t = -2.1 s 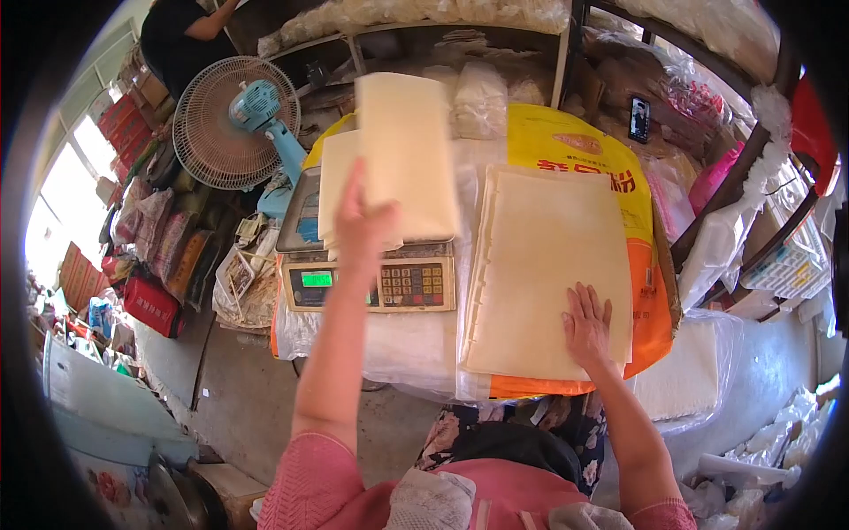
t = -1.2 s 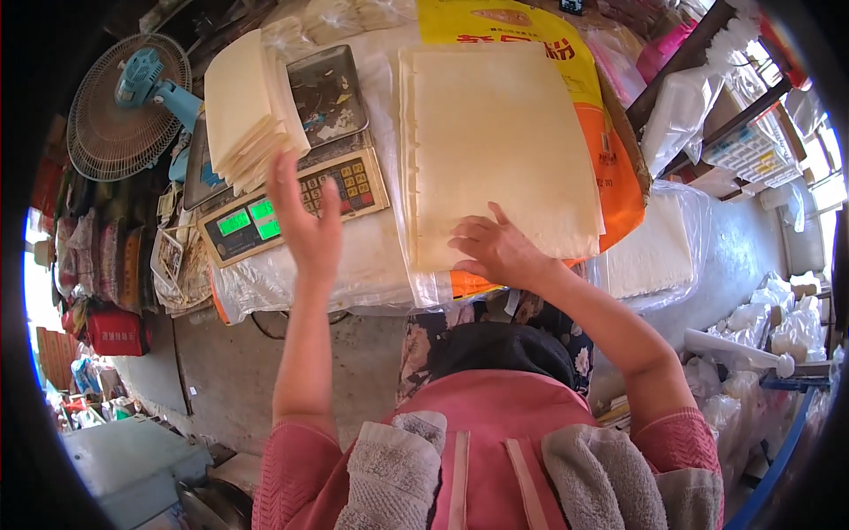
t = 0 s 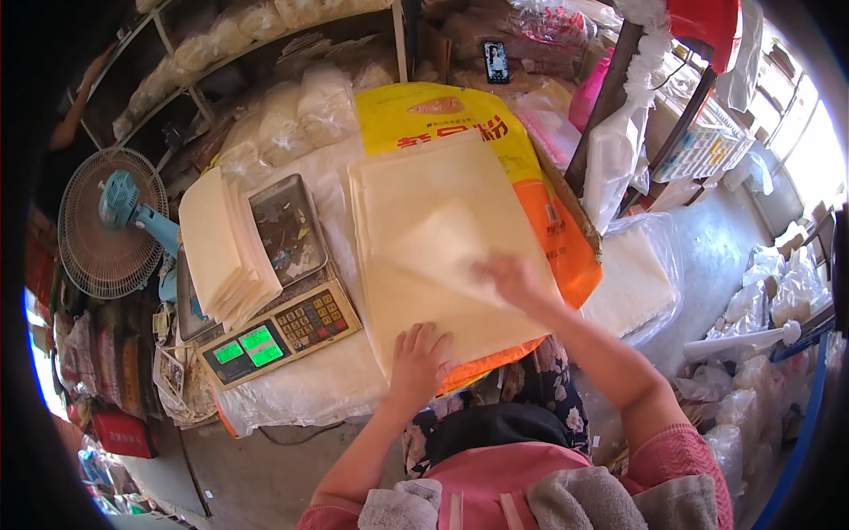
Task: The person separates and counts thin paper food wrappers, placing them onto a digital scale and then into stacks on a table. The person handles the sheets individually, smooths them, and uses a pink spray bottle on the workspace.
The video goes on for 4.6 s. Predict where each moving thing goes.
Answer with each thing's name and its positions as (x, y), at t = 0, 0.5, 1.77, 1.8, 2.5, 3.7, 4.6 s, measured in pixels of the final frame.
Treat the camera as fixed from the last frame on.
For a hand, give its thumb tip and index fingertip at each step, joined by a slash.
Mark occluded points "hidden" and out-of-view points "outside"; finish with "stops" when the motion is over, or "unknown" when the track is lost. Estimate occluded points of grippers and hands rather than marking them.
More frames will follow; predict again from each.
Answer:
thin cream wrapper sheet: (448, 238) (446, 231) (478, 251) (482, 260) (457, 285) (440, 257) (443, 275)
left hand: (449, 364)/(447, 336) (445, 302)/(426, 271) (425, 296)/(403, 266) (421, 300)/(402, 270) (383, 327)/(383, 327) (404, 329)/(405, 315) (407, 335)/(397, 317)
right hand: (481, 282)/(471, 275) (473, 251)/(481, 248) (562, 321)/(547, 299) (554, 336)/(538, 314) (583, 312)/(573, 277) (490, 291)/(486, 263) (505, 302)/(505, 292)

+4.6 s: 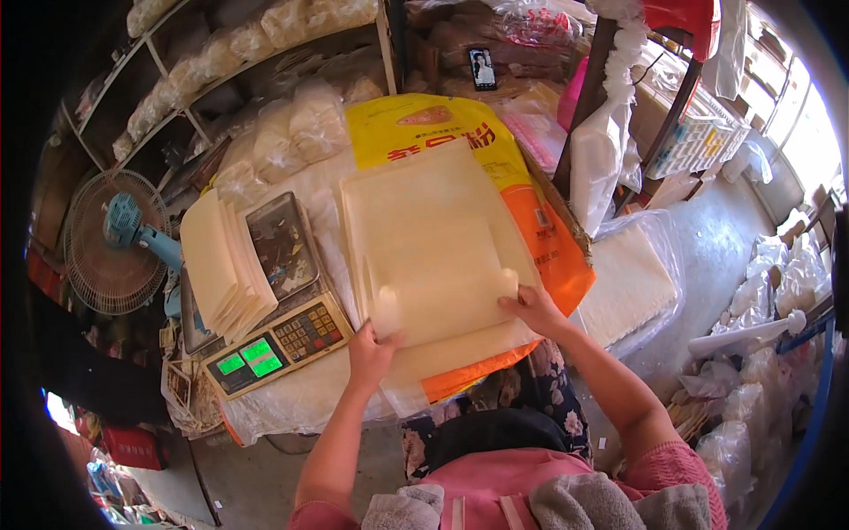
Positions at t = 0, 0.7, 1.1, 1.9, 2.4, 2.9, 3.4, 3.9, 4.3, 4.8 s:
thin cream wrapper sheet: (438, 281) (446, 289) (449, 269) (454, 298) (193, 226) (210, 253) stops
thin cream wrapper sheet: hidden hidden hidden hidden (420, 275) (420, 275) (420, 275) (421, 269) (431, 237) (515, 62)
left hand: (404, 341)/(394, 323) (407, 329)/(392, 305) (404, 277)/(388, 253) (440, 327)/(424, 302) (187, 273)/(166, 245) (239, 296)/(197, 278) (360, 360)/(332, 335) (414, 368)/(415, 349) (420, 350)/(417, 324) (434, 284)/(413, 259)
right hand: (500, 306)/(500, 296) (507, 324)/(493, 282) (484, 256)/(500, 260) (471, 301)/(478, 281) (468, 318)/(457, 298) (444, 349)/(437, 337) (419, 376)/(418, 368) (431, 341)/(434, 326) (463, 238)/(477, 227) outside

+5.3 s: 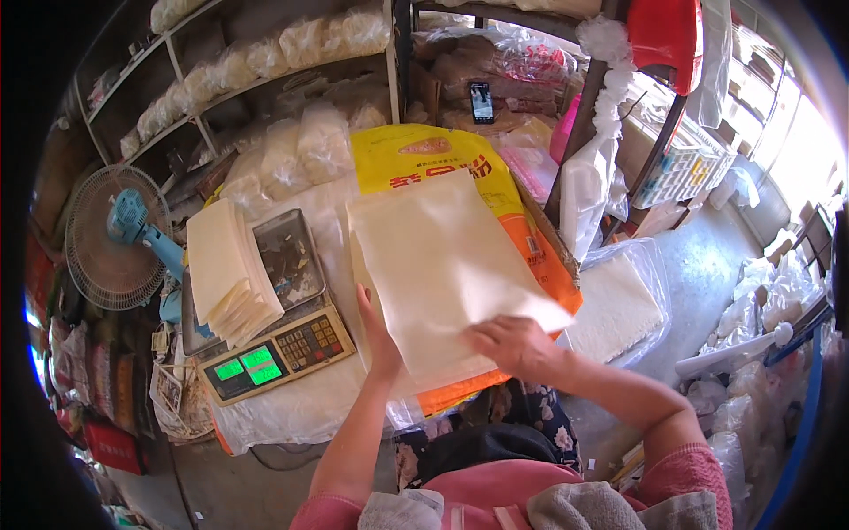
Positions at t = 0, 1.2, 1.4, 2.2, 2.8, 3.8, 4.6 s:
thin cream wrapper sheet: (448, 278) (449, 287) (446, 292) (445, 296) (431, 291) stops
left hand: (405, 311)/(373, 289) (396, 330)/(377, 308) (436, 357)/(417, 323) (419, 361)/(415, 330) (378, 336)/(350, 312) (396, 331)/(382, 327) (438, 357)/(414, 313)
right hand: (489, 347)/(467, 333) (520, 279)/(526, 276) (520, 283)/(527, 277) (474, 319)/(469, 292) (476, 329)/(453, 312) (487, 304)/(502, 312) (478, 309)/(489, 269)

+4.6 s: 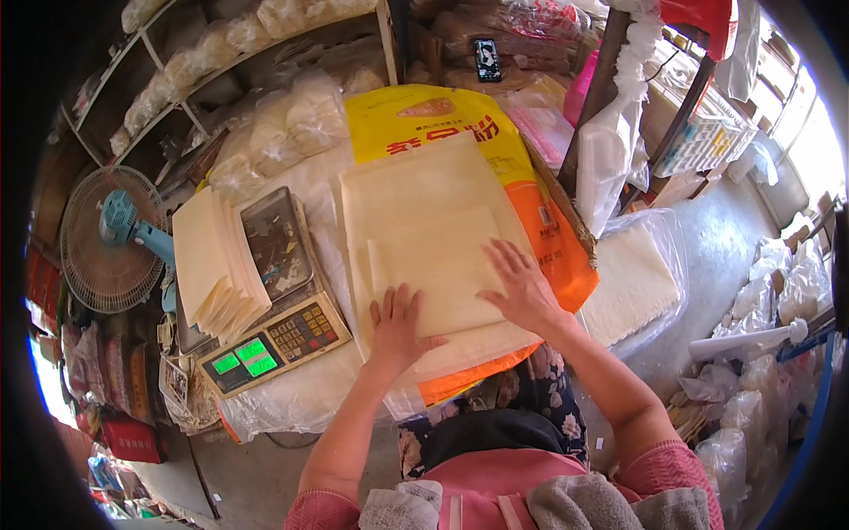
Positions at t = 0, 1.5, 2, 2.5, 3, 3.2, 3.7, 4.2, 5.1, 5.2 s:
left hand: (443, 341)/(417, 293) (399, 280)/(376, 271) (394, 285)/(366, 267) (401, 304)/(372, 271) (398, 307)/(369, 274) (403, 308)/(365, 274) (427, 282)/(408, 258) (430, 286)/(411, 261) (419, 318)/(409, 310) (424, 328)/(414, 316)
right hand: (486, 291)/(498, 247) (506, 262)/(518, 267) (503, 261)/(515, 264) (502, 262)/(515, 265) (502, 262)/(515, 265) (504, 263)/(518, 265) (502, 264)/(513, 252) (475, 276)/(475, 243) (475, 287)/(481, 262) (463, 313)/(466, 289)

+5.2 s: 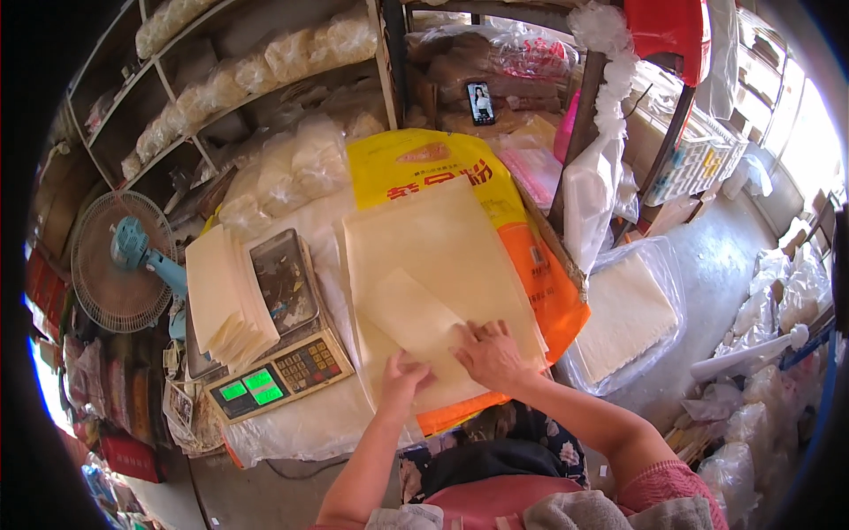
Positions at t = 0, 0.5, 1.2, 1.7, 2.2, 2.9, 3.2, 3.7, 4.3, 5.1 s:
thin cream wrapper sheet: (422, 325) (216, 246) (212, 286) stops
thin cream wrapper sheet: hidden (438, 293) (438, 293) (438, 293) (438, 293) (438, 293) (438, 293) (439, 287) (433, 265) (435, 128)
left hand: (421, 364)/(412, 352) (216, 306)/(191, 272) (214, 275)/(189, 254) (247, 309)/(228, 270) (246, 307)/(227, 271) (361, 380)/(340, 357) (395, 397)/(360, 372) (404, 395)/(377, 372) (412, 397)/(409, 378) (420, 308)/(396, 288)
right hand: (458, 349)/(461, 327) (470, 320)/(468, 294) (466, 323)/(462, 298) (469, 324)/(464, 299) (467, 322)/(462, 296) (437, 375)/(427, 366) (431, 399)/(429, 388) (440, 349)/(440, 349) (455, 283)/(462, 275) (464, 67)/(469, 58)

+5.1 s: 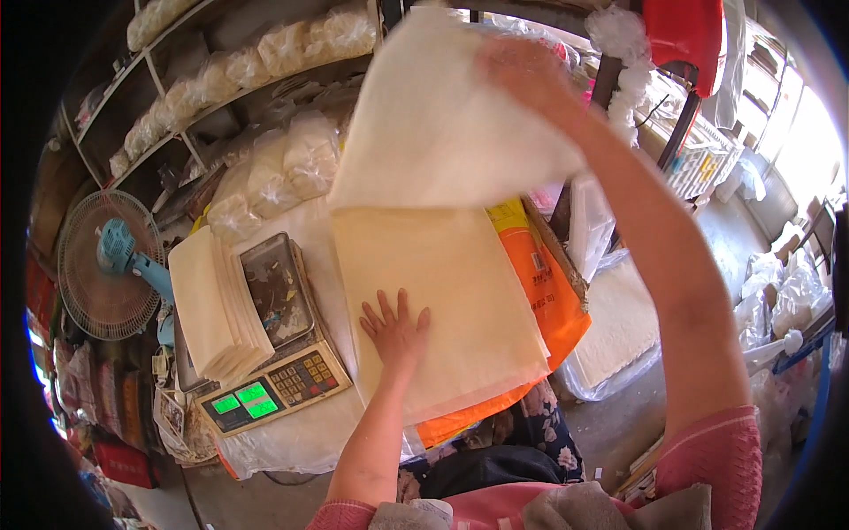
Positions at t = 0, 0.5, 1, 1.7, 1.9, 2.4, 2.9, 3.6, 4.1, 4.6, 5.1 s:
thin cream wrapper sheet: (444, 126) (449, 284) (447, 285) (442, 286) (443, 281) (443, 287) (448, 278) (452, 319) (455, 323) (453, 324) (447, 305)
left hand: (425, 313)/(400, 291) (434, 318)/(414, 294) (437, 320)/(419, 293) (431, 333)/(416, 305) (426, 334)/(411, 307) (383, 348)/(391, 340) (379, 353)/(388, 347) (377, 384)/(386, 381) (377, 390)/(387, 386) (374, 391)/(382, 387) (398, 351)/(377, 327)
right hand: (483, 65)/(488, 55) (485, 369)/(448, 356) (493, 380)/(469, 352) (487, 382)/(464, 354) (491, 376)/(466, 354) (504, 379)/(479, 356) (574, 351)/(564, 339) (556, 351)/(548, 341) (560, 351)/(550, 346) (556, 350)/(547, 346) (524, 294)/(531, 288)

